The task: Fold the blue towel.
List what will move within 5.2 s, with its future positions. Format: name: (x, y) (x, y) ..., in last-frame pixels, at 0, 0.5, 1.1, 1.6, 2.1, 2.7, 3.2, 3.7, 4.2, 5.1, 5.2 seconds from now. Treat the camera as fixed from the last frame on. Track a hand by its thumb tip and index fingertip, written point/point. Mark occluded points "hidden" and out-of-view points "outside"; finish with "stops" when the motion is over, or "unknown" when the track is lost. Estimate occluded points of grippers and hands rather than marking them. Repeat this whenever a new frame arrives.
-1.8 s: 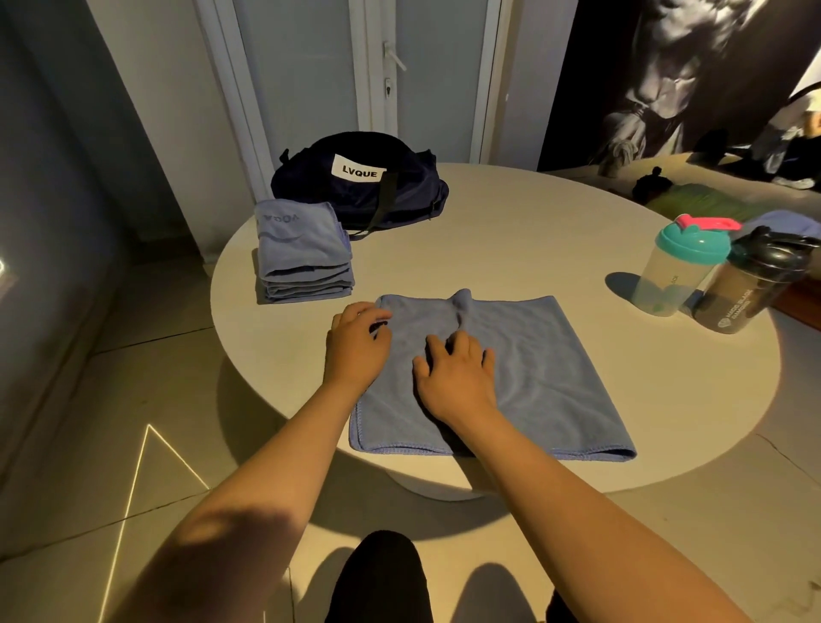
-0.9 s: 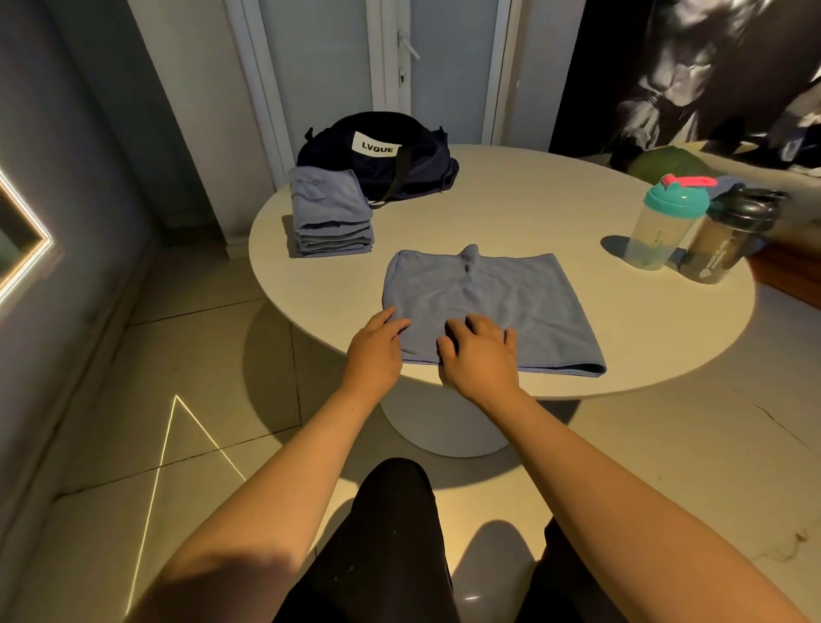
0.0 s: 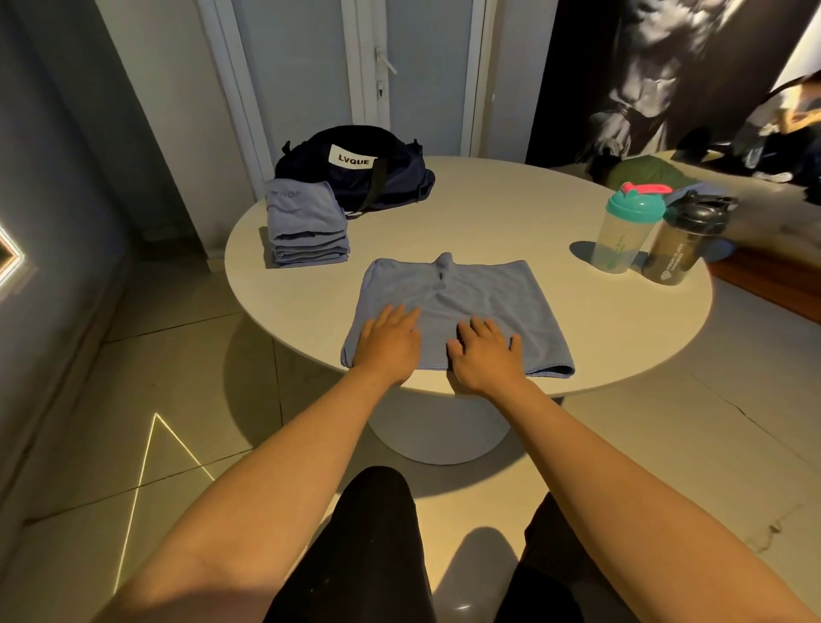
blue towel: (455, 316) (454, 315) (459, 320) (459, 321) (460, 320) (462, 313) (463, 315) (445, 297) (424, 306) stops
left hand: (412, 324)/(414, 301) (429, 295)/(432, 278) (440, 287)/(431, 268) (443, 282)/(429, 264) (448, 285)/(419, 258) (482, 288)/(473, 281) (532, 331)/(518, 306) (398, 270)/(411, 272) (381, 330)/(400, 309) (385, 342)/(397, 329) (393, 336)/(404, 325)
right hand: (457, 339)/(463, 338) (464, 298)/(467, 290) (480, 283)/(485, 277) (505, 276)/(514, 267) (496, 282)/(507, 272) (509, 302)/(505, 309) (576, 319)/(568, 316) (413, 286)/(394, 276) (445, 344)/(424, 325) (427, 358)/(411, 356) (433, 352)/(416, 353)

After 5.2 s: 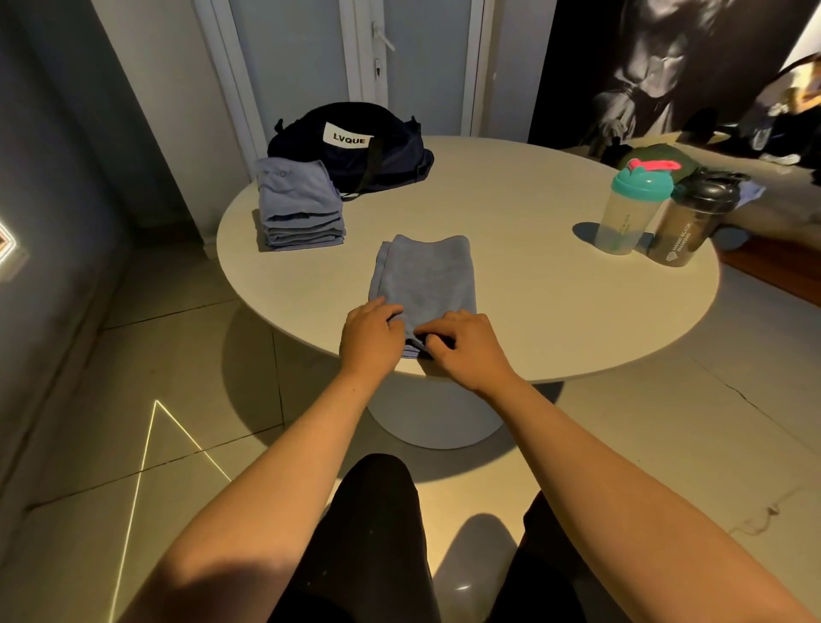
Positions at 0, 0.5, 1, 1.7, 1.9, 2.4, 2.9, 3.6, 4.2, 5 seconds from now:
blue towel: (423, 289) (438, 303) (435, 306) (438, 303) (441, 303) (444, 304) (454, 296) (434, 265) (438, 279) (437, 282)
left hand: (391, 318)/(401, 307) (407, 269)/(413, 258) (404, 276)/(398, 257) (418, 305)/(424, 285) (411, 303)/(420, 293) (418, 303)/(434, 297) (414, 320)/(441, 299) (414, 248)/(417, 264) (406, 262)/(398, 240) (401, 276)/(402, 267)
right hand: (432, 334)/(414, 336) (456, 282)/(459, 267) (443, 295)/(451, 276) (455, 300)/(460, 296) (485, 312)/(468, 299) (484, 313)/(469, 308) (513, 318)/(491, 295) (466, 258)/(477, 242) (473, 279)/(467, 272) (470, 278)/(469, 274)

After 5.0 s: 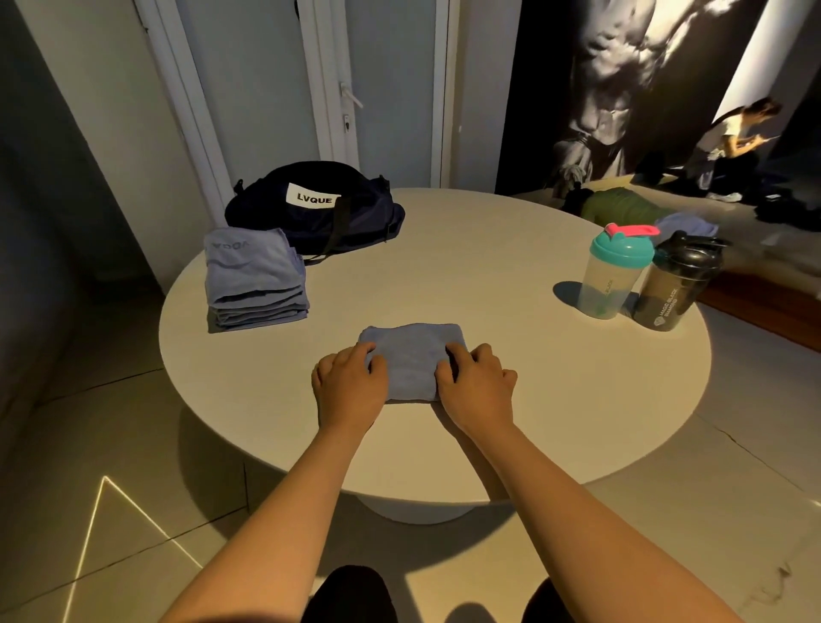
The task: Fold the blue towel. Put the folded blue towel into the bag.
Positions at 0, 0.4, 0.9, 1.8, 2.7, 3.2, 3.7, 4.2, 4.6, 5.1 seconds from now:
blue towel: (412, 361) (421, 351) (398, 258) (298, 197) (284, 189) (291, 192) (303, 151) (296, 191) (314, 183) (332, 187)
dark navy duffel bag: (314, 209) (314, 209) (314, 209) (314, 209) (306, 204) (299, 194) (296, 195) (301, 212) (295, 202) (299, 207)
left hand: (371, 357)/(372, 344) (397, 323)/(409, 304) (393, 183)/(410, 182) (283, 152)/(298, 148) (282, 183)/(299, 186) (260, 189)/(284, 198) (268, 179)/(280, 186) (282, 177)/(309, 166) (283, 161)/(301, 159) (297, 197)/(325, 182)
right hand: (448, 358)/(447, 350) (433, 317)/(438, 308) (404, 194)/(410, 213) (307, 148)/(311, 156) (292, 160)/(304, 173) (295, 165)/(306, 181) (301, 125)/(312, 137) (299, 172)/(310, 179) (312, 175)/(325, 190) (314, 179)/(338, 176)

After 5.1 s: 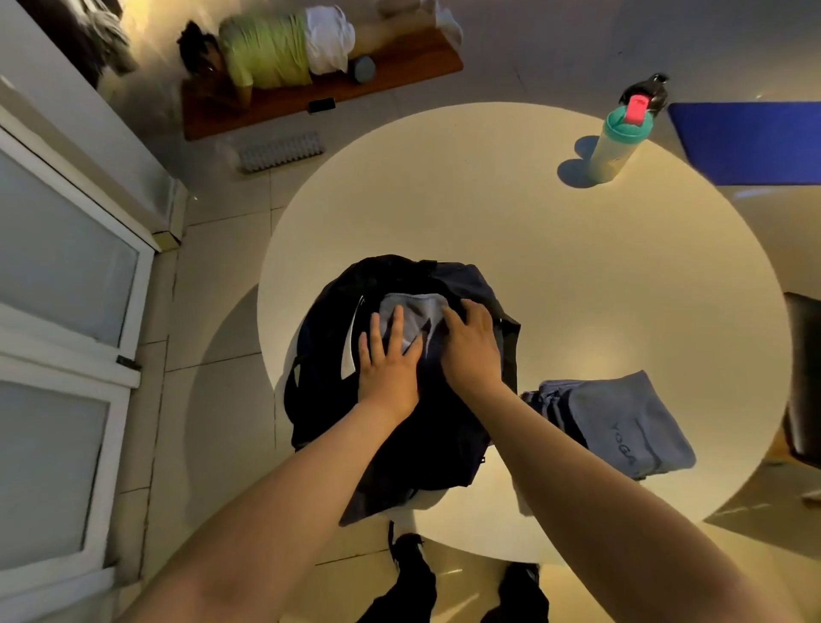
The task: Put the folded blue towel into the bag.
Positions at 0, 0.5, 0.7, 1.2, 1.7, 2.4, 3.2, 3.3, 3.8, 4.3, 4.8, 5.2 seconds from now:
blue towel: (413, 321) (421, 316) (430, 312) (428, 318) (429, 317) (422, 325) stops
blue towel with YOGA lettering: (625, 425) (625, 425) (625, 425) (625, 425) (625, 425) (614, 420) (600, 350) (564, 325) (389, 381) (404, 370) (390, 377) (411, 355)
left hand: (411, 377)/(421, 326) (430, 357)/(424, 307) (438, 330)/(424, 287) (442, 341)/(432, 313) (461, 339)/(454, 318) (602, 442)/(571, 397) (563, 374)/(527, 364) (544, 367)/(535, 359) (360, 367)/(325, 352) (413, 403)/(375, 343) (385, 396)/(355, 340) (440, 382)/(417, 341)
right hand: (447, 336)/(450, 302) (475, 331)/(472, 300) (481, 336)/(476, 304) (502, 332)/(494, 294) (494, 357)/(488, 326) (610, 459)/(618, 413) (640, 355)/(630, 341) (586, 351)/(578, 336) (448, 415)/(448, 391) (415, 426)/(412, 385) (427, 434)/(426, 419) (465, 424)/(457, 414)

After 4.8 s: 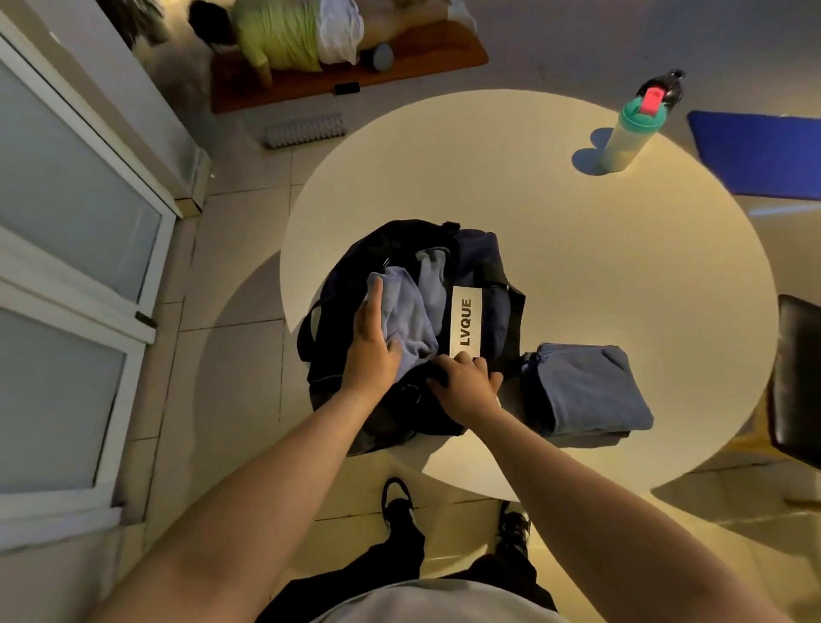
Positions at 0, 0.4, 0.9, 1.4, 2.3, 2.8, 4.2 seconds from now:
dark navy duffel bag: (410, 334) (415, 327) (416, 329) (418, 329) (416, 329) (416, 331) (450, 346)
blue towel with YOGA lettering: (403, 317) (424, 301) (421, 323) (424, 329) (415, 337) (428, 338) (430, 357)
blue towel: (590, 388) (590, 388) (590, 388) (590, 388) (590, 388) (590, 388) (605, 381)
left hand: (397, 335)/(375, 278) (448, 325)/(430, 288) (446, 353)/(444, 355) (442, 355)/(429, 319) (453, 357)/(445, 353) (453, 363)/(452, 365) (582, 394)/(574, 359)
right hand: (432, 374)/(431, 363) (467, 361)/(461, 353) (466, 354)/(461, 337) (452, 357)/(463, 323) (502, 348)/(498, 332) (492, 351)/(487, 336) (642, 398)/(632, 385)

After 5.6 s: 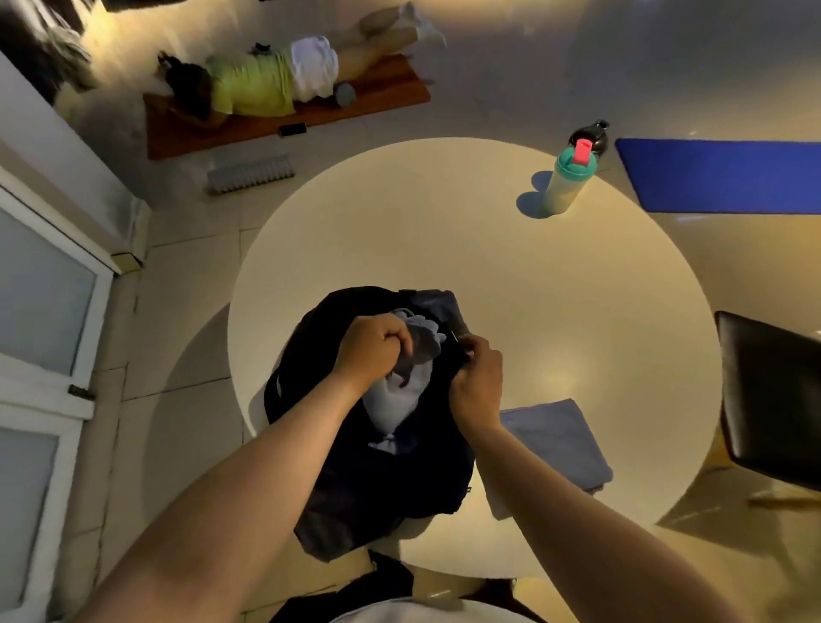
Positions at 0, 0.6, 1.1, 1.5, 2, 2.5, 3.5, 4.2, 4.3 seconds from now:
dark navy duffel bag: (369, 414) (374, 408) (379, 407) (381, 405) (386, 411) (416, 432) (416, 432) (398, 433) (394, 428)
blue towel: (403, 369) (397, 338) (399, 345) (398, 352) (403, 349) stops
blue towel: (555, 446) (555, 446) (555, 446) (555, 446) (555, 446) (543, 440) (509, 383) (398, 369) (394, 389)
left hand: (386, 340)/(409, 355) (416, 388)/(423, 353) (421, 364)/(422, 336) (418, 366)/(412, 337) (428, 359)/(432, 347) (529, 453)/(515, 424) (490, 374)/(480, 352) (392, 389)/(357, 350) (389, 405)/(347, 375)
right hand: (466, 367)/(455, 342) (452, 363)/(445, 331) (466, 372)/(453, 342) (477, 378)/(460, 349) (477, 387)/(460, 373) (566, 442)/(557, 430) (547, 392)/(541, 368) (425, 421)/(419, 408) (427, 422)/(417, 408)

